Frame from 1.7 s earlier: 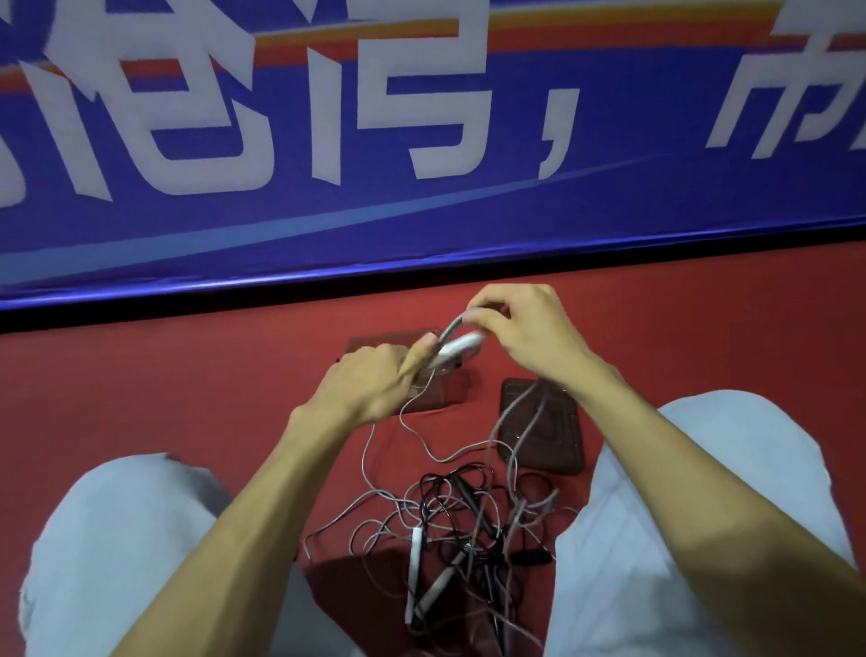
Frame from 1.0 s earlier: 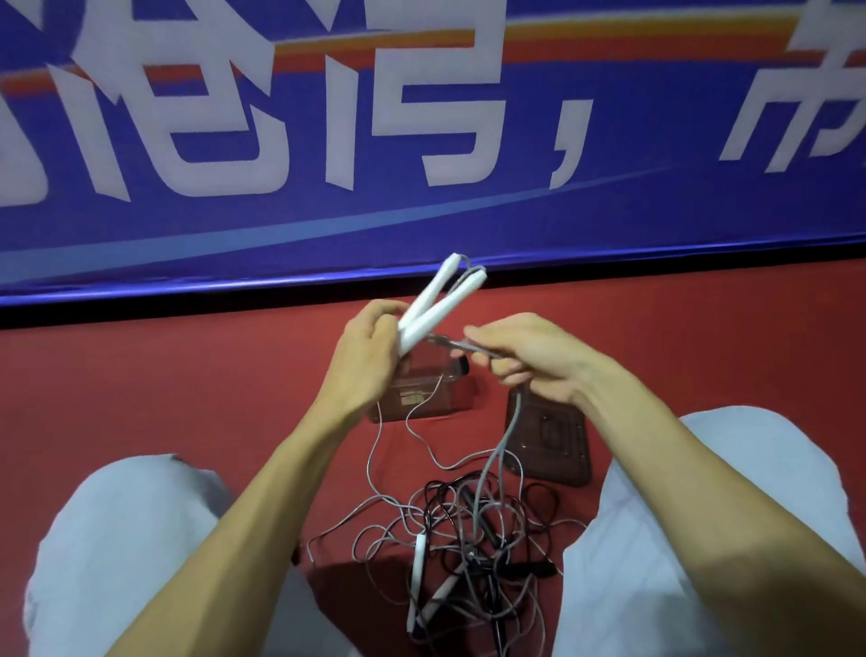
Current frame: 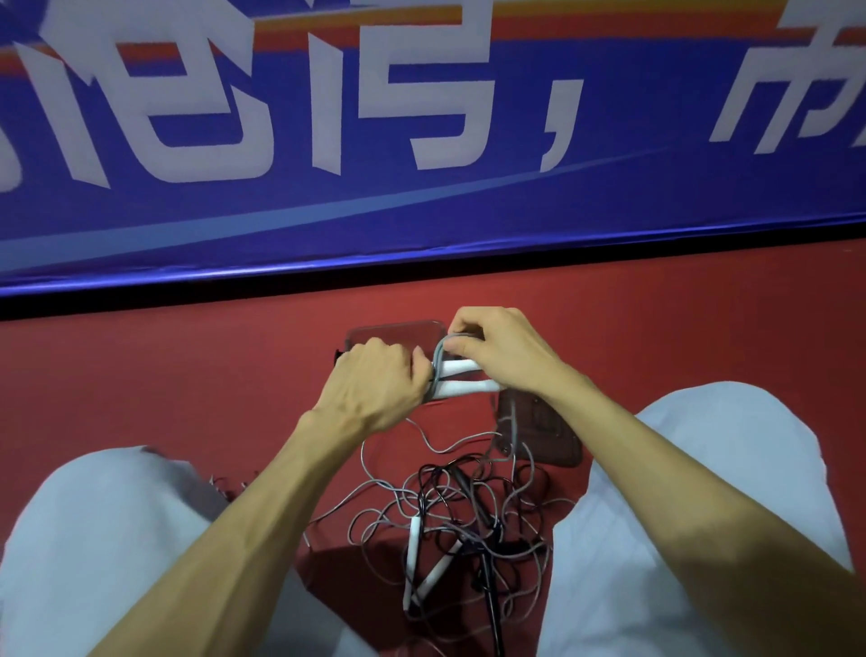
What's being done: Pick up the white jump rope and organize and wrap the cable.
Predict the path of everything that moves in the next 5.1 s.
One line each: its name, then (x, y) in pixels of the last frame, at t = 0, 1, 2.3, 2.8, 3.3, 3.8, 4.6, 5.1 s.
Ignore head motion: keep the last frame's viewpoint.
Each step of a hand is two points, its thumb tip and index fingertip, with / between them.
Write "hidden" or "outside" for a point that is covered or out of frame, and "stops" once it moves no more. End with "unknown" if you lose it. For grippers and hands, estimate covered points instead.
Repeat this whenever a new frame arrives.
white-handled jump rope with grey cord: (447, 379) (451, 351) (432, 391) (465, 387) (425, 298) (378, 287) (439, 386) (440, 388)
left hand: (419, 341)/(398, 383) (435, 375)/(442, 353) (410, 408)/(406, 390) (462, 410)/(443, 392) (410, 323)/(424, 328) (377, 313)/(375, 309) (409, 396)/(404, 380) (416, 397)/(411, 396)
right hand: (445, 340)/(449, 348) (461, 304)/(467, 331) (433, 364)/(427, 360) (444, 345)/(457, 337) (457, 326)/(442, 308) (455, 381)/(447, 369) (444, 350)/(443, 349) (488, 346)/(457, 358)

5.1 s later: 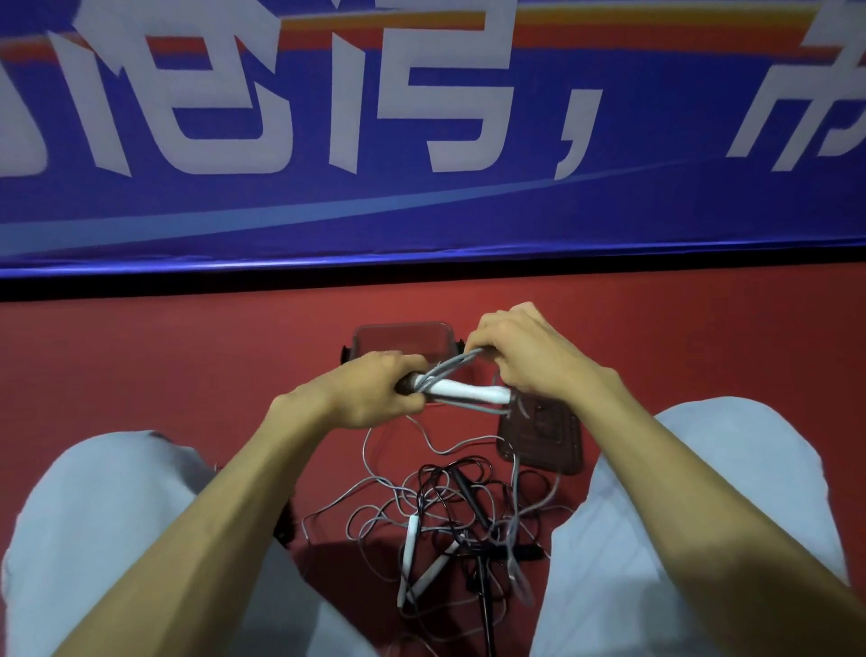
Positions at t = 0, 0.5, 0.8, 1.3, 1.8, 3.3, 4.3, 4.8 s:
white-handled jump rope with grey cord: (447, 389) (417, 297) (388, 279) (413, 341) (457, 373) (417, 332) (447, 323) (379, 274)
left hand: (423, 396)/(417, 395) (400, 315)/(414, 267) (381, 294)/(388, 300) (408, 364)/(388, 344) (458, 400)/(432, 385) (424, 356)/(402, 337) (433, 333)/(449, 324) (374, 266)/(391, 269)
right hand: (495, 350)/(465, 360) (448, 327)/(446, 335) (427, 339)/(425, 359) (448, 353)/(436, 355) (451, 324)/(494, 323) (439, 350)/(451, 359) (472, 319)/(463, 323) (438, 333)/(462, 368)

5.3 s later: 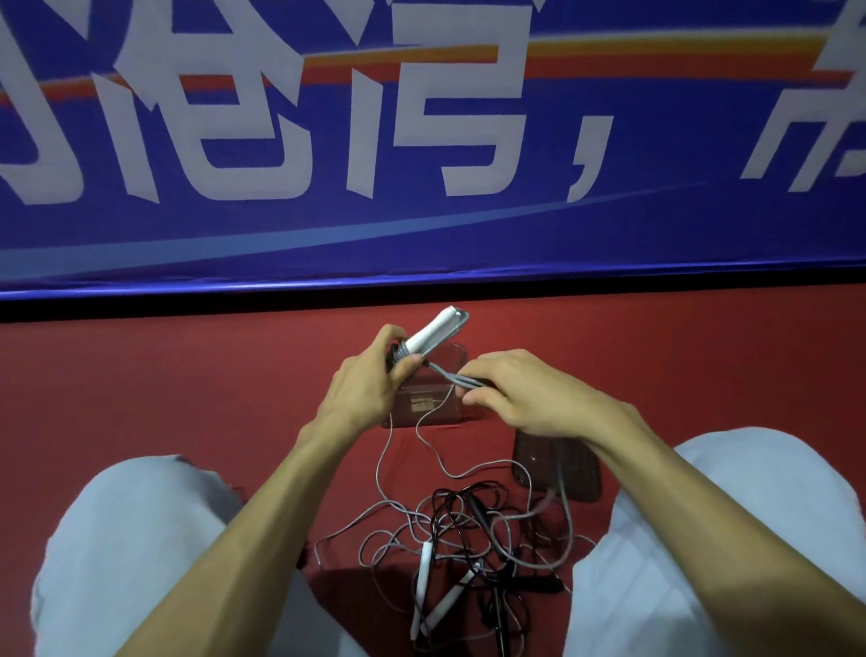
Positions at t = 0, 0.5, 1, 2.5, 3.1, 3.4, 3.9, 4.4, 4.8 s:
white-handled jump rope with grey cord: (425, 339) (463, 409) (472, 389) (473, 409) (465, 358) (427, 343) (409, 339) (452, 388) (465, 393)
left hand: (421, 351)/(408, 343) (450, 431)/(450, 401) (493, 405)/(477, 397) (472, 430)/(469, 418) (459, 368)/(475, 362) (431, 328)/(440, 293) (414, 330)/(422, 326) (456, 406)/(455, 383) (482, 423)/(481, 385)
right hand: (462, 391)/(473, 403) (469, 370)/(467, 368) (476, 358)/(480, 360) (463, 370)/(475, 365) (482, 352)/(484, 344) (462, 351)/(482, 375) (471, 379)/(463, 377) (477, 369)/(460, 365) (472, 351)/(467, 364)

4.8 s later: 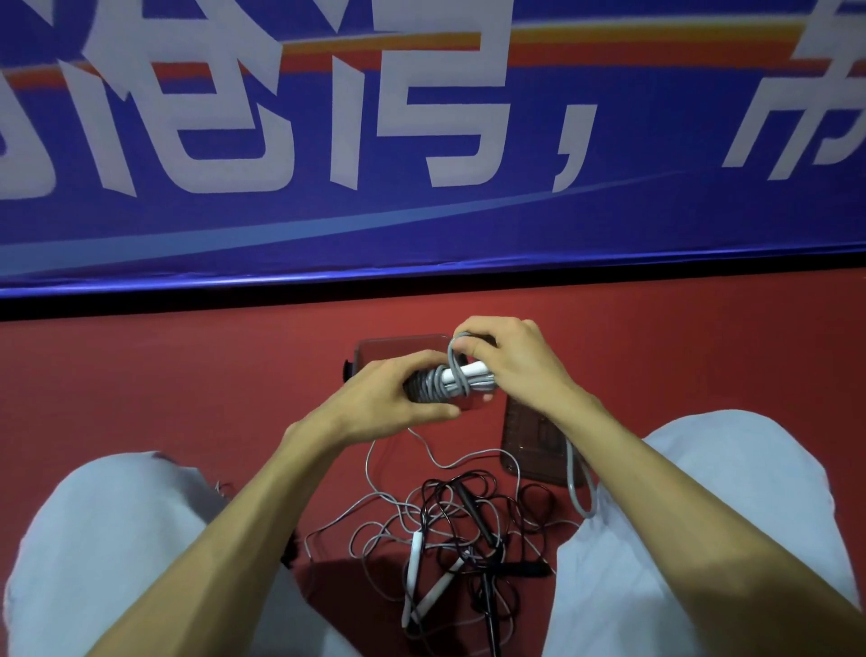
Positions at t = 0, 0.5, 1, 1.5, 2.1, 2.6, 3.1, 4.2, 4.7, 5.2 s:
white-handled jump rope with grey cord: (447, 382) (440, 366) (398, 341) (398, 341) (446, 397) (429, 349) (390, 338) (447, 361) (410, 361) (417, 366)
left hand: (463, 411)/(462, 374) (447, 378)/(461, 357) (399, 318)/(411, 305) (400, 344)/(392, 326) (432, 411)/(455, 390) (444, 349)/(447, 330) (406, 316)/(410, 312) (470, 368)/(475, 355) (420, 317)/(426, 297) (429, 316)/(450, 324)
right hand: (453, 340)/(448, 353) (450, 332)/(439, 332) (440, 350)/(422, 338) (459, 374)/(458, 385) (445, 352)/(453, 353) (482, 349)/(448, 334) (444, 338)/(463, 377) (463, 314)/(475, 341) (454, 331)/(441, 345) (466, 302)/(461, 294)

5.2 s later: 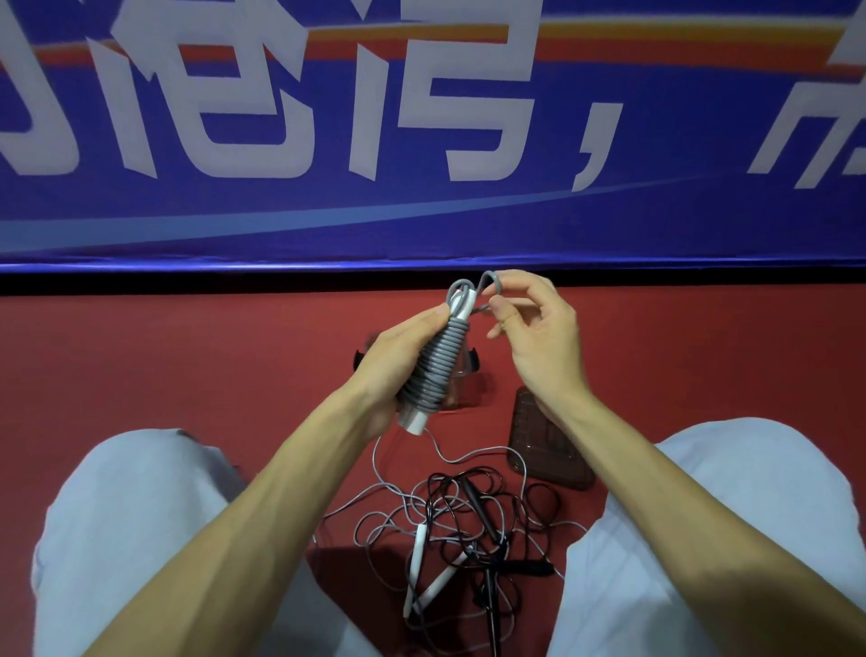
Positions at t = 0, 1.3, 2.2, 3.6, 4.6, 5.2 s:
white-handled jump rope with grey cord: (438, 359) (447, 357) (447, 351) (456, 337) (433, 375) (437, 379)
left hand: (453, 308)/(473, 318) (454, 314)/(463, 292) (447, 310)/(466, 295) (471, 333)/(473, 284) (464, 366)/(478, 320) (452, 391)/(455, 353)
right hand: (490, 296)/(487, 288) (478, 305)/(480, 294) (492, 278)/(487, 269) (470, 304)/(483, 291) (471, 345)/(463, 308) (453, 367)/(466, 373)

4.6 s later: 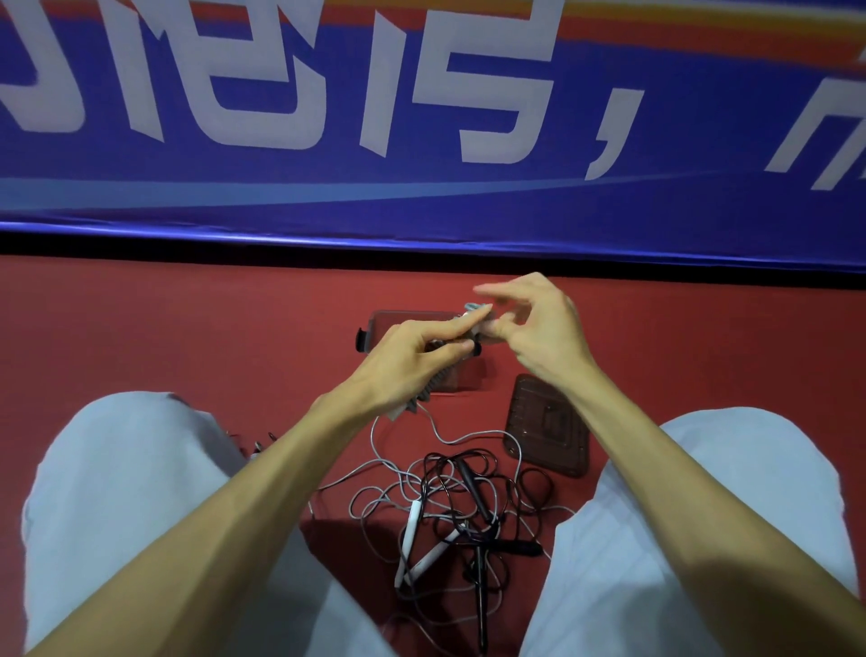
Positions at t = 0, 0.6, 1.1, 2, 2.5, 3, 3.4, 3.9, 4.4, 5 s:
white-handled jump rope with grey cord: (440, 352) (442, 357) (420, 368) (288, 426) (294, 462) (316, 470) stops
white-handled jump rope with grey cord: (411, 527) (411, 527) (411, 527) (411, 527) (411, 527) (411, 527) (410, 540) (414, 452) (430, 328) (469, 300)
left hand: (471, 344)/(488, 299) (457, 369)/(462, 332) (441, 364)/(443, 338) (298, 432)/(289, 426) (303, 453)/(286, 439) (385, 474)/(386, 477) (421, 515)/(410, 505) (414, 428)/(412, 422) (405, 302)/(404, 296) (469, 305)/(472, 313)
right hand: (478, 324)/(474, 286) (459, 346)/(472, 352) (466, 300)/(464, 314) (350, 397)/(343, 396) (346, 437)/(340, 434) (411, 477)/(407, 487) (443, 494)/(435, 504) (435, 445)/(426, 453) (454, 348)/(446, 356) (471, 286)/(469, 283)

